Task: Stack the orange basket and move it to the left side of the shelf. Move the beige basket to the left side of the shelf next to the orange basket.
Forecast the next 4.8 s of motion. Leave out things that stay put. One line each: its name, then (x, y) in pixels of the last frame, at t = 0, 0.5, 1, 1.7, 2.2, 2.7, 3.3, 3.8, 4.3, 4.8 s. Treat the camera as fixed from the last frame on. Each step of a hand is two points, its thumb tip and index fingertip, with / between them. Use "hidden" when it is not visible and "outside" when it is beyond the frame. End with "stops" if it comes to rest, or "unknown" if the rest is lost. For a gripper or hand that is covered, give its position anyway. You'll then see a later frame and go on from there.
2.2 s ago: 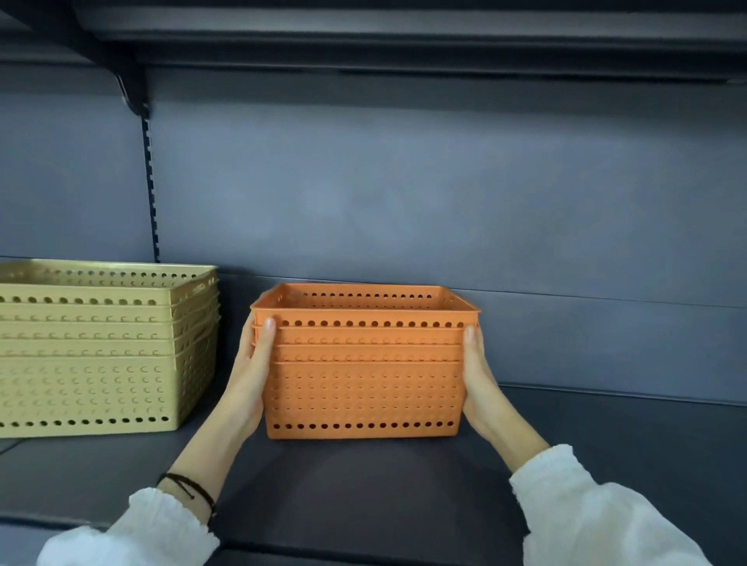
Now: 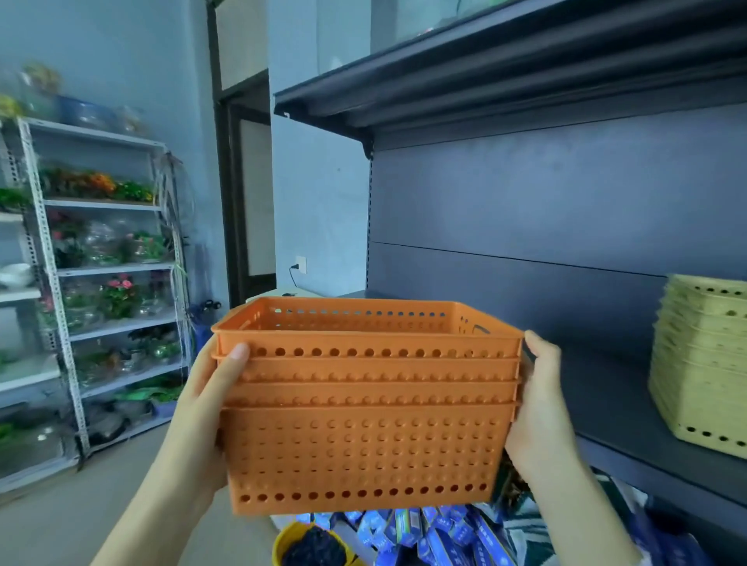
stack of orange perforated baskets: hidden hidden (341, 292) (379, 281) (385, 276) stops
stack of beige perforated baskets: (706, 362) (706, 362) (706, 362) (706, 362) (706, 362) (706, 362) (706, 362) outside outside outside

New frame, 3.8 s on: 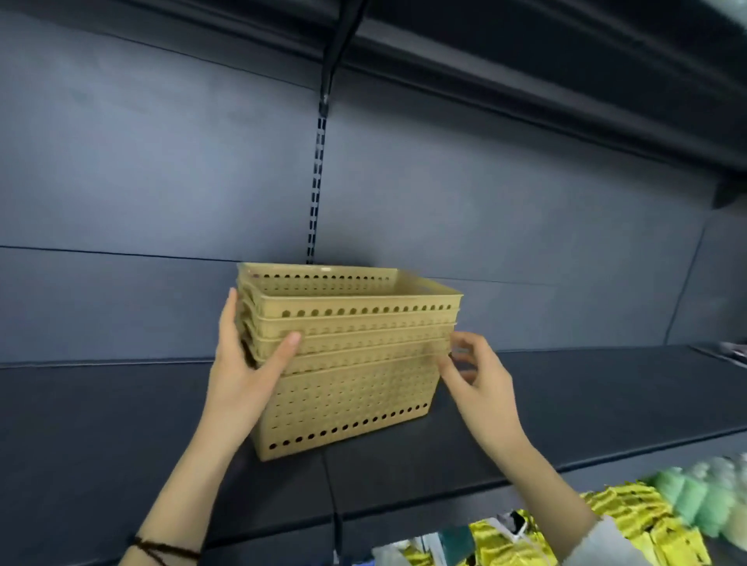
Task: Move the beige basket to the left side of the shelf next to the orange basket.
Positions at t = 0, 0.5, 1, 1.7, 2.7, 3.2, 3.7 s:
stack of beige perforated baskets: (347, 356) (380, 347) (396, 352) (301, 394) outside outside outside
left hand: (301, 336)/(234, 283) (351, 317)/(296, 286) (385, 326)/(354, 318) (256, 433)/(185, 408) outside outside outside
right hand: (440, 353)/(446, 334) (473, 318)/(478, 291) (494, 320)/(472, 303) (439, 314)/(407, 288) outside/(31, 271) (44, 307)/(80, 277) outside/(51, 279)

